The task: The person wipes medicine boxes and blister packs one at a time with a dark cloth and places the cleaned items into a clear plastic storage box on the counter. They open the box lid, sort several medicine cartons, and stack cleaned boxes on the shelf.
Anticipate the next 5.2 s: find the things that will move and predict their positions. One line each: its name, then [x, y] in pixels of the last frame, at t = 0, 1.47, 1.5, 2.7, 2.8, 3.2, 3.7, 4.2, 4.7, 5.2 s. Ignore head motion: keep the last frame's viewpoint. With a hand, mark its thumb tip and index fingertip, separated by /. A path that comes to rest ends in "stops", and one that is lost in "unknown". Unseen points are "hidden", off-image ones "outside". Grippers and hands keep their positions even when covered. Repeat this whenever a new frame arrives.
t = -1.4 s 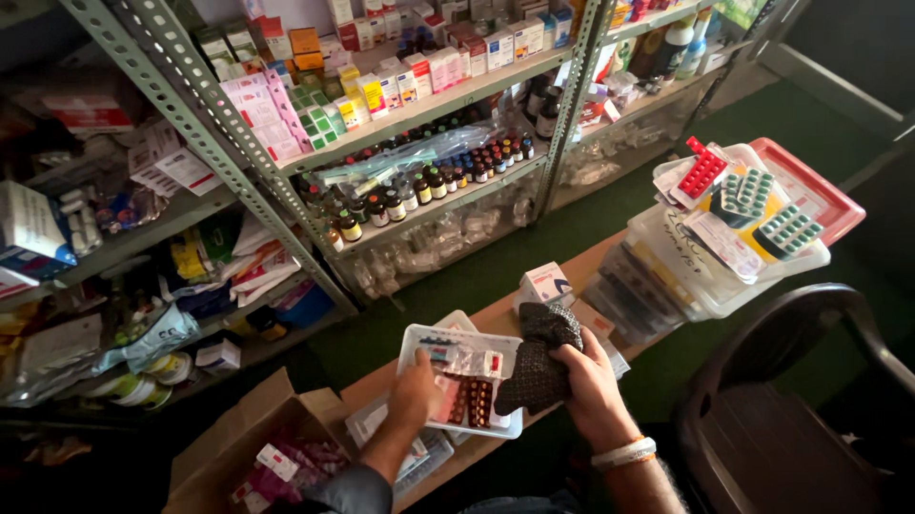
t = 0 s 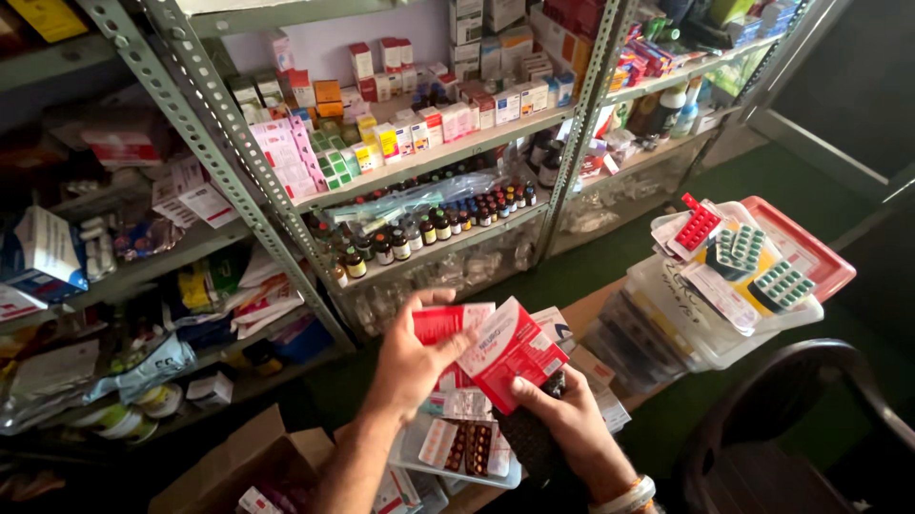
dark patterned cloth: [532, 435] [537, 421] [537, 419] [531, 427] [534, 427] [539, 426] [540, 428] [537, 427] [525, 419] [499, 385]
red and white Neurobion packet: [452, 328] [441, 296] [443, 290] [492, 317] [467, 294] [482, 309] [478, 312] [475, 320] [487, 340] [463, 366]
red and white Neurobion packet: [512, 356] [540, 339] [539, 339] [527, 347] [531, 346] [543, 347] [545, 347] [544, 345] [532, 340] [470, 369]
left hand: [471, 335]/[453, 300] [431, 300]/[429, 278] [436, 299]/[433, 278] [477, 344]/[479, 322] [447, 314]/[453, 320] [453, 326]/[463, 324] [461, 336]/[463, 323] [469, 350]/[434, 320] [485, 362]/[444, 316] [461, 342]/[486, 342]
right hand: [517, 382]/[510, 362] [545, 362]/[535, 355] [544, 363]/[535, 355] [541, 368]/[525, 360] [545, 364]/[531, 358] [549, 361]/[534, 358] [551, 361]/[535, 356] [548, 365]/[533, 358] [511, 385]/[522, 366] [470, 433]/[491, 387]

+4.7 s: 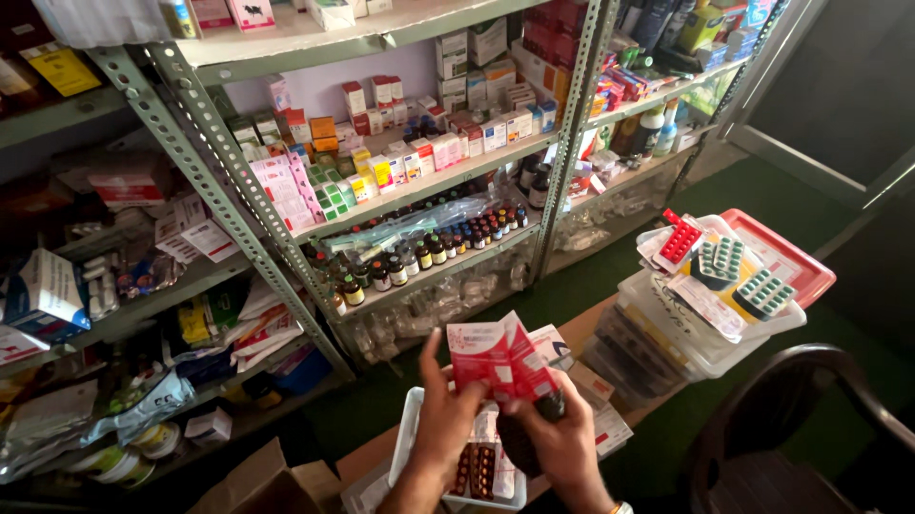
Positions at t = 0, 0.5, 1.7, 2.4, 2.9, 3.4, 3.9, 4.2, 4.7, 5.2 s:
dark patterned cloth: [523, 435] [495, 402] [513, 449] [629, 424] [678, 418] [673, 408] [677, 406] [639, 389] [513, 423] [541, 449]
red and white Neurobion packet: [482, 358] [460, 385] [473, 382] [638, 316] [718, 262] [715, 265] [718, 262] [726, 264] stops
red and white Neurobion packet: [526, 357] [467, 388] hidden hidden hidden hidden hidden hidden hidden hidden
left hand: [481, 380]/[440, 338] [458, 362]/[482, 361] [461, 375]/[459, 360] [598, 319]/[601, 308] [694, 255]/[691, 248] [683, 260]/[664, 244] [673, 264]/[654, 248] [614, 286]/[609, 278] [411, 397]/[411, 394] [539, 414]/[547, 390]
right hand: [507, 402]/[518, 383] [469, 452]/[488, 405] [498, 400]/[490, 394] [654, 396]/[628, 397] [689, 406]/[670, 400] [687, 393]/[665, 386] [719, 377]/[670, 365] [677, 376]/[655, 344] [526, 397]/[515, 374] [552, 458]/[565, 408]

